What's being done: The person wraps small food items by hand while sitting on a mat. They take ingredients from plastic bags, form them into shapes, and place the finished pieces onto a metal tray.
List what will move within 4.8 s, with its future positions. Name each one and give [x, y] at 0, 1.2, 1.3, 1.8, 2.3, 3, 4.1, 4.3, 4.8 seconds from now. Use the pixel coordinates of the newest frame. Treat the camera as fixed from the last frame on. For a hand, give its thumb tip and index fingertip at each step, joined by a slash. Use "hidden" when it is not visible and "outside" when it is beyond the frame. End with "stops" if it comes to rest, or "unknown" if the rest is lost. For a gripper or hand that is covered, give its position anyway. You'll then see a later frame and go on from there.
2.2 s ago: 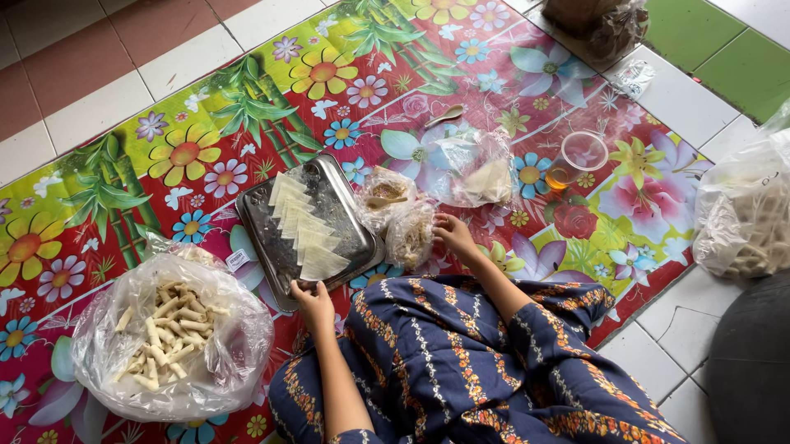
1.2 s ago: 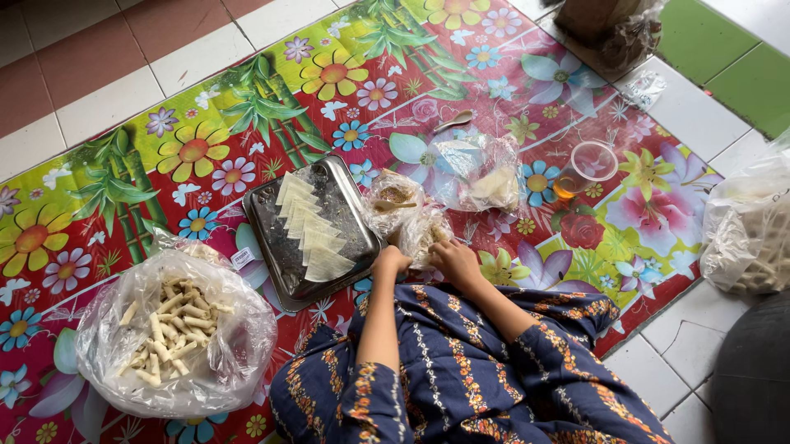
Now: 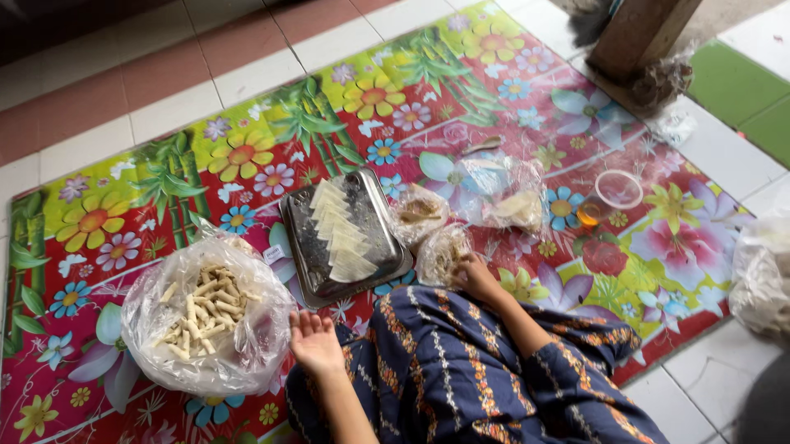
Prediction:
small plastic bag of shredded filling: [443, 257] [445, 248] [446, 246] [457, 239] [460, 231] [473, 245] stops
left hand: [292, 327]/[291, 312] [289, 322]/[285, 311] [289, 320]/[286, 310] [291, 326]/[287, 316] [295, 322]/[291, 313] [355, 286]/[344, 275] [350, 274]/[340, 260] stops
right hand: [454, 279]/[452, 271] [457, 253]/[459, 250] [460, 258]/[462, 251] [474, 236]/[468, 225] [474, 235]/[480, 231] [379, 244]/[363, 241] [375, 252]/[348, 236] [369, 261]/[341, 245] [360, 260]/[344, 237]

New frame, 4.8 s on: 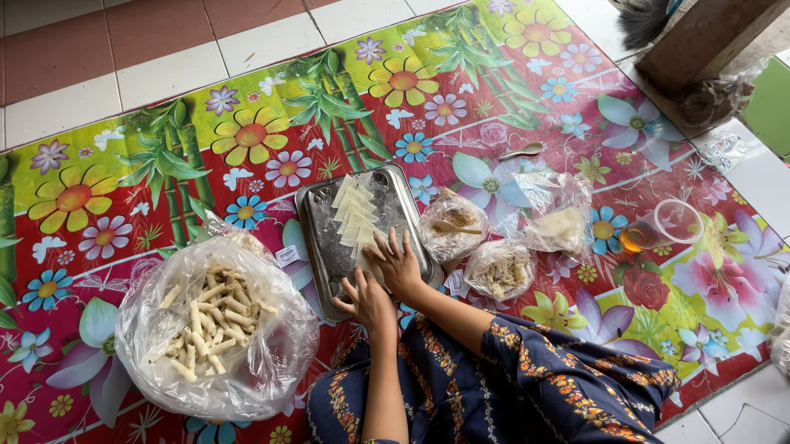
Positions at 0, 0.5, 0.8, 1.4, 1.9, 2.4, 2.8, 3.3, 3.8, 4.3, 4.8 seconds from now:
left hand: [374, 284]/[366, 273] [372, 277]/[369, 271] [367, 276]/[367, 271] [375, 278]/[376, 270] [374, 278]/[375, 270] [375, 280]/[376, 273] [375, 280]/[376, 273] [376, 279]/[378, 271] [373, 274]/[371, 265] [372, 272]/[361, 255] [368, 272]/[355, 256]
right hand: [380, 269]/[366, 243] [392, 265]/[369, 244] [444, 246]/[429, 237] [538, 283]/[530, 271] [533, 269]/[528, 258] [527, 273]/[525, 272] [530, 267]/[528, 268] [535, 276]/[534, 270] [524, 259]/[528, 251] [373, 250]/[369, 243] [388, 260]/[357, 247]

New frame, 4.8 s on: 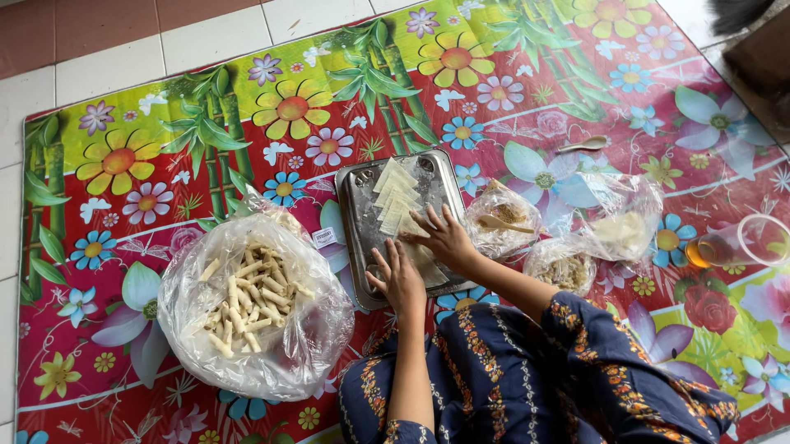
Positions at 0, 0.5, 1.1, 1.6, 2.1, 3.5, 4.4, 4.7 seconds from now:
left hand: [408, 259]/[397, 241] [410, 258]/[398, 240] [408, 257]/[396, 238] [408, 253]/[397, 236] [409, 253]/[397, 236] [412, 237]/[411, 229] [385, 219]/[384, 220] [391, 225]/[383, 220]
right hand: [430, 249]/[399, 232] [432, 245]/[404, 225] [434, 219]/[406, 201] [419, 233]/[397, 213] [437, 217]/[407, 199] [565, 265]/[572, 266] [562, 306]/[569, 304] [560, 302]/[562, 296]

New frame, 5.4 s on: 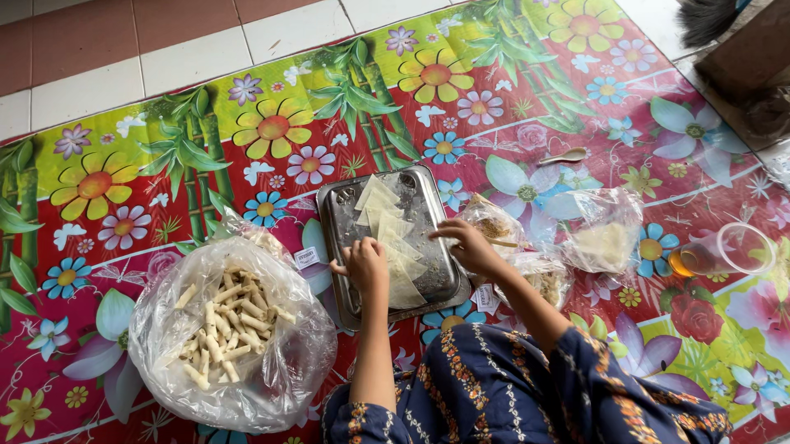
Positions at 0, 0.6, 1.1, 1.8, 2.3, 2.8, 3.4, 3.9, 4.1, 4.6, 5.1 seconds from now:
left hand: [376, 244]/[374, 248] [375, 255]/[369, 233] [376, 256]/[372, 245] [381, 257]/[370, 242] [383, 256]/[372, 246] [392, 243]/[381, 228] [404, 249]/[388, 233] [401, 252]/[391, 236] [397, 242]/[389, 227] [384, 223]/[366, 213] [383, 225]/[366, 214]
right hand: [456, 249]/[431, 238] [385, 230]/[362, 217] [396, 231]/[362, 220] [396, 217]/[391, 205] [398, 221]/[399, 215] [396, 217]/[406, 190] [380, 212]/[390, 153] [387, 204]/[397, 166] [388, 207]/[397, 170] [388, 195]/[396, 167] [389, 173]/[401, 150]

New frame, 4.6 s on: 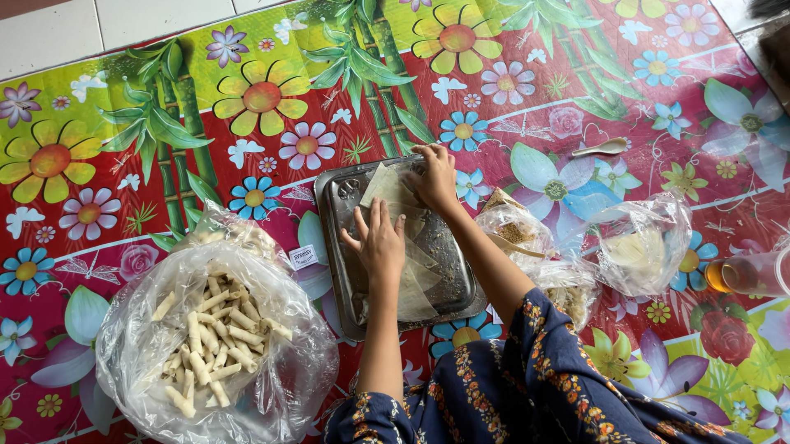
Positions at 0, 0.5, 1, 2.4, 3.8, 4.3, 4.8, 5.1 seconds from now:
left hand: [400, 216]/[380, 202] [399, 219]/[380, 203] [415, 223]/[399, 202] [383, 218]/[370, 201] [385, 209]/[368, 185] [378, 225]/[374, 208] [352, 255]/[349, 244] [349, 249]/[346, 237]
right hand: [404, 179]/[415, 148] [408, 155]/[424, 128] [574, 306]/[561, 297] [482, 245]/[478, 230] [407, 163]/[412, 142] [531, 288]/[532, 278] [420, 206]/[408, 186] [388, 168]/[389, 150]

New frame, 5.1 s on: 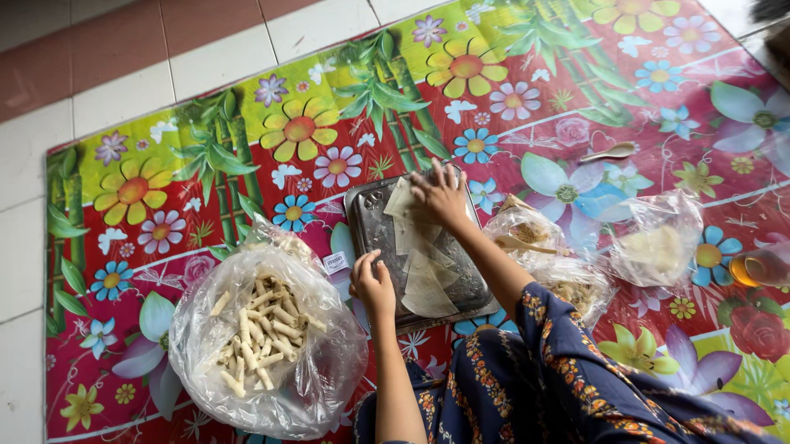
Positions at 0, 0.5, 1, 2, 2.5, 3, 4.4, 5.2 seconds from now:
small wooden spreading spoon: [527, 245] [527, 245] [527, 245] [509, 238] [528, 235] [464, 253] [500, 233] [505, 229]
left hand: [381, 262]/[378, 251] [378, 260]/[376, 252] [377, 262]/[377, 255] [402, 286]/[387, 282] [396, 287]/[385, 286] [404, 288]/[393, 282] [405, 292]/[403, 285] [402, 295]/[407, 282]
right hand: [413, 189]/[413, 172] [404, 168]/[405, 164] [431, 256]/[427, 242] [516, 231]/[513, 234] [532, 231]/[532, 229] [478, 244]/[474, 243] [480, 248]/[484, 247] [417, 290]/[419, 275]

